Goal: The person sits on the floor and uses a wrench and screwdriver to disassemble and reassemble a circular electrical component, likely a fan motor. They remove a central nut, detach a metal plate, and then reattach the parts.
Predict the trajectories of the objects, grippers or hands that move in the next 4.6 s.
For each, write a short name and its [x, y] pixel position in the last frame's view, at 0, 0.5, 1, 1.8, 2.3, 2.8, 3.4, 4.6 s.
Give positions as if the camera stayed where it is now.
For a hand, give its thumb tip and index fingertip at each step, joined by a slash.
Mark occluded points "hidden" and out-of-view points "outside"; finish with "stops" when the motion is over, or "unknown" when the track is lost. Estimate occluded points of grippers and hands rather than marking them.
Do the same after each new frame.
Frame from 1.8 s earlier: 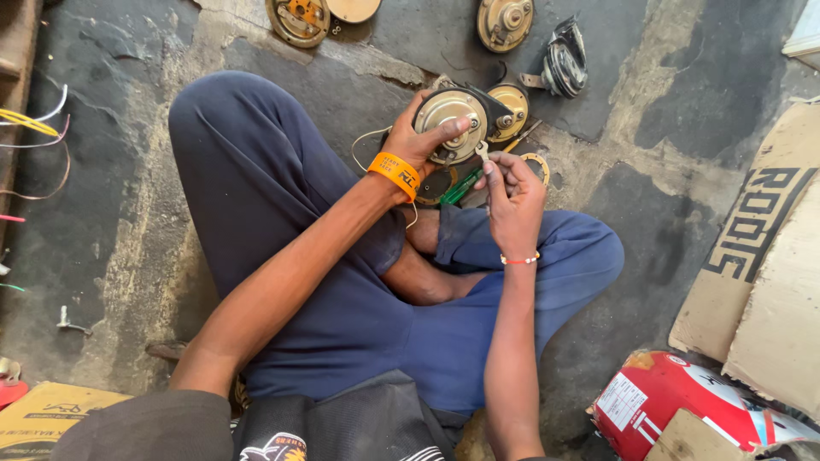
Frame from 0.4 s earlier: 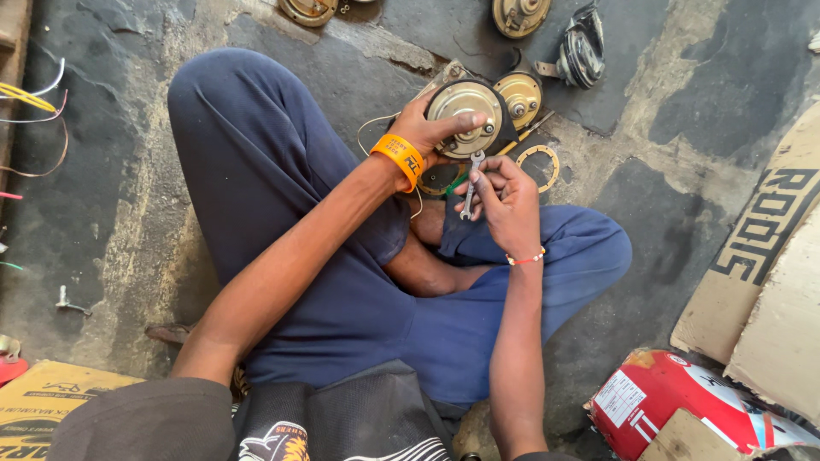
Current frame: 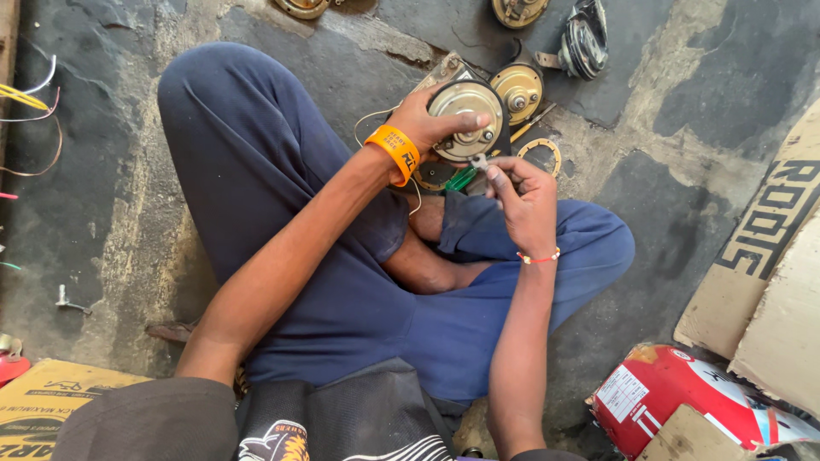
round brass horn with black bracket: [465, 120] [462, 114] [464, 116] [464, 119] [458, 111] [463, 119] [460, 108] [458, 93]
small steel open-ended wrench: [489, 177] [469, 179] [498, 169] [504, 162] [499, 161] [487, 173] [501, 169] [515, 158]
left hand: [485, 118]/[485, 104] [476, 108]/[472, 91] [479, 107]/[474, 94] [478, 111]/[473, 102] [473, 96]/[469, 91] [480, 113]/[470, 100] [466, 92]/[463, 83] [459, 79]/[462, 70]
right hand: [490, 169]/[481, 168] [477, 163]/[470, 164] [500, 161]/[491, 165] [475, 156]/[482, 154] [497, 164]/[488, 155] [482, 167]/[478, 161] [485, 159]/[495, 133] [515, 164]/[514, 148]

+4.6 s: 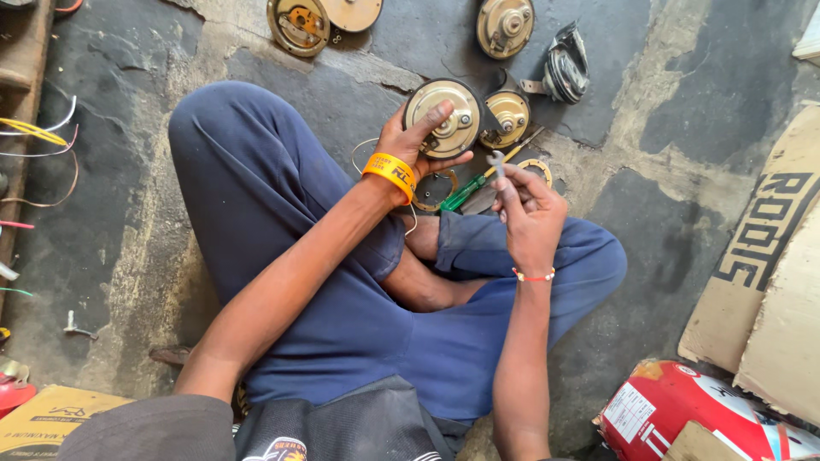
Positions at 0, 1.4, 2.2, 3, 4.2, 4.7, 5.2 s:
round brass horn with black bracket: [443, 119] [448, 125] [454, 127] [451, 124] [441, 122] [454, 138] [444, 126]
small steel open-ended wrench: [501, 177] [481, 178] [478, 183] [481, 176] [474, 173] [472, 189] [465, 176]
left hand: [444, 106]/[447, 99] [455, 111]/[455, 97] [471, 121]/[462, 105] [461, 110]/[454, 91] [443, 110]/[442, 104] [471, 140]/[456, 121] [449, 122]/[443, 113]
right hand: [501, 182]/[500, 168] [482, 170]/[477, 164] [480, 170]/[477, 172] [482, 178]/[480, 163] [473, 167]/[469, 160] [466, 181]/[462, 176] [464, 169]/[461, 170]

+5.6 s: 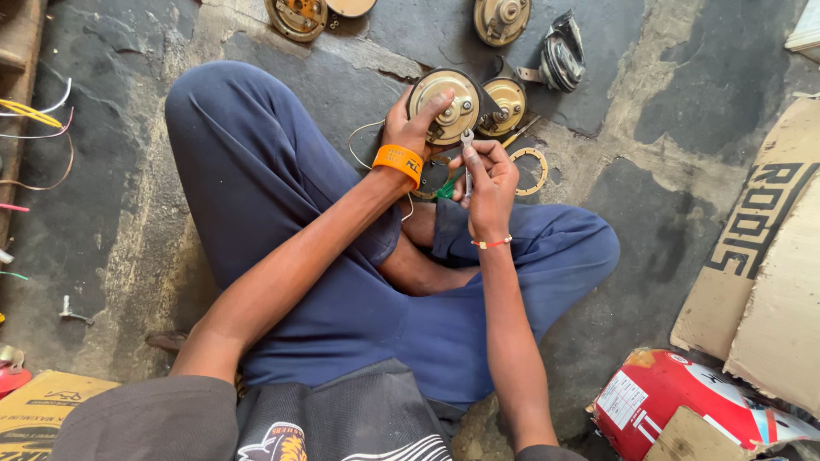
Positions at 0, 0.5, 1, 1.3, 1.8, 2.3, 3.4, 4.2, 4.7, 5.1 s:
round brass horn with black bracket: [445, 106] [450, 113] [450, 121] [447, 115] [447, 110] [454, 121] [452, 111] [454, 119] [452, 112] [439, 104]
left hand: [444, 96]/[443, 89] [453, 102]/[455, 94] [459, 111]/[454, 102] [455, 101]/[449, 95] [449, 93]/[448, 91] [460, 107]/[460, 100] [457, 93]/[458, 92] [467, 105]/[456, 99] [462, 99]/[453, 97] [436, 85]/[439, 83]

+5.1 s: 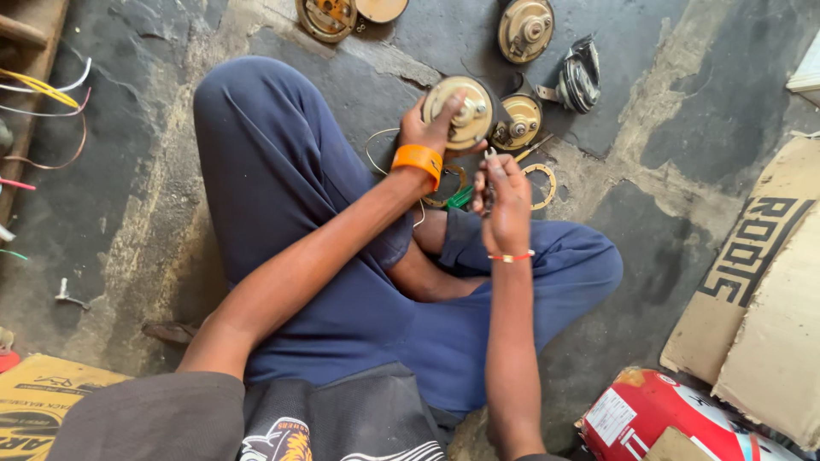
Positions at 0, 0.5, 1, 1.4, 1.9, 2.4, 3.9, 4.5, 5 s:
round brass horn with black bracket: [459, 113] [473, 113] [461, 95] [453, 76] [467, 93] [474, 113] [475, 129] stops
small steel open-ended wrench: [489, 177] [472, 180] [458, 182] [442, 194] [443, 182] stops
left hand: [457, 94]/[459, 92] [462, 87]/[467, 95] [467, 85]/[454, 75] [469, 86]/[449, 62] [476, 95]/[467, 70] [487, 129]/[486, 77] [493, 142]/[490, 110] stops
right hand: [494, 162]/[486, 170] [464, 177]/[466, 168] [465, 185]/[464, 166] [460, 189]/[450, 172] [474, 174]/[477, 163] [465, 167]/[472, 163] [503, 155]/[504, 144] stops

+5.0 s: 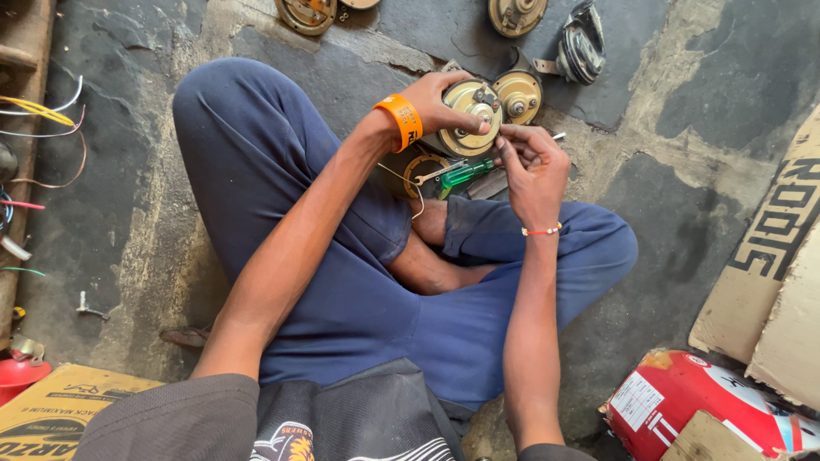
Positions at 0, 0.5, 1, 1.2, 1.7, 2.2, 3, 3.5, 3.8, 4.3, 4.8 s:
round brass horn with black bracket: [469, 118] [469, 117] [468, 119] [468, 119] [465, 137] [457, 139] stops
left hand: [483, 128]/[482, 97] [483, 128]/[483, 99] [484, 128]/[482, 100] [484, 129]/[483, 101] [486, 120]/[478, 111] [476, 135]/[469, 113] stops
right hand: [500, 140]/[502, 129] [500, 140]/[502, 130] [498, 140]/[501, 132] [501, 138]/[500, 133] [500, 145]/[502, 134] [492, 151]/[496, 135] [491, 147]/[492, 137] [496, 147]/[493, 138] [506, 155]/[492, 138] [506, 157]/[498, 132] [504, 153]/[492, 153]

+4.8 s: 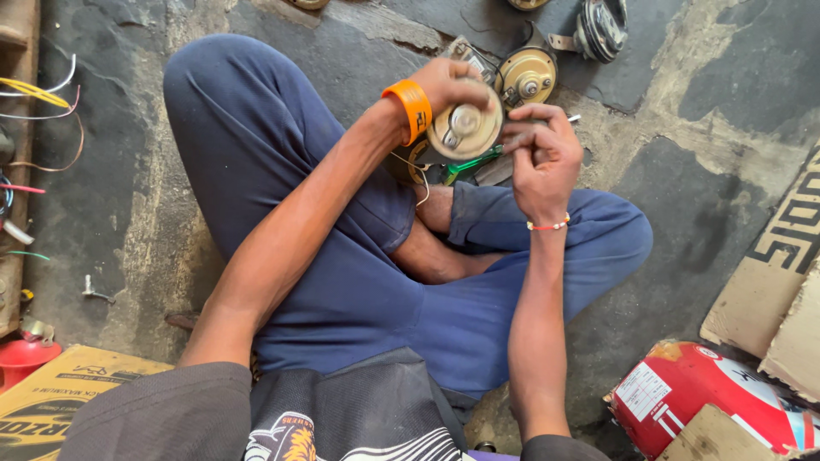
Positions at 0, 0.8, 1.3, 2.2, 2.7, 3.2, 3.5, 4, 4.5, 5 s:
round brass horn with black bracket: [464, 120] [459, 104] [456, 106] [458, 106] [458, 104] [459, 109] [461, 111] [458, 113] [457, 118] [455, 122]
small steel open-ended wrench: hidden hidden hidden hidden [529, 116] [536, 103] [569, 98] [560, 98] [540, 100] [525, 97]
left hand: [490, 100]/[486, 98] [480, 79]/[480, 80] [477, 81]/[476, 85] [477, 81]/[482, 86] [479, 78]/[480, 81] [483, 86]/[480, 85] [483, 92]/[478, 88] [484, 93]/[478, 87] [485, 103]/[474, 95] [484, 110]/[467, 99]
right hand: [516, 138]/[504, 138] [430, 165]/[431, 154] [426, 170]/[423, 151] [433, 169]/[427, 150] [527, 106]/[516, 97] [531, 109]/[540, 88] [563, 101]/[590, 83] [558, 108]/[573, 92] [548, 89]/[576, 54] [531, 89]/[557, 46]

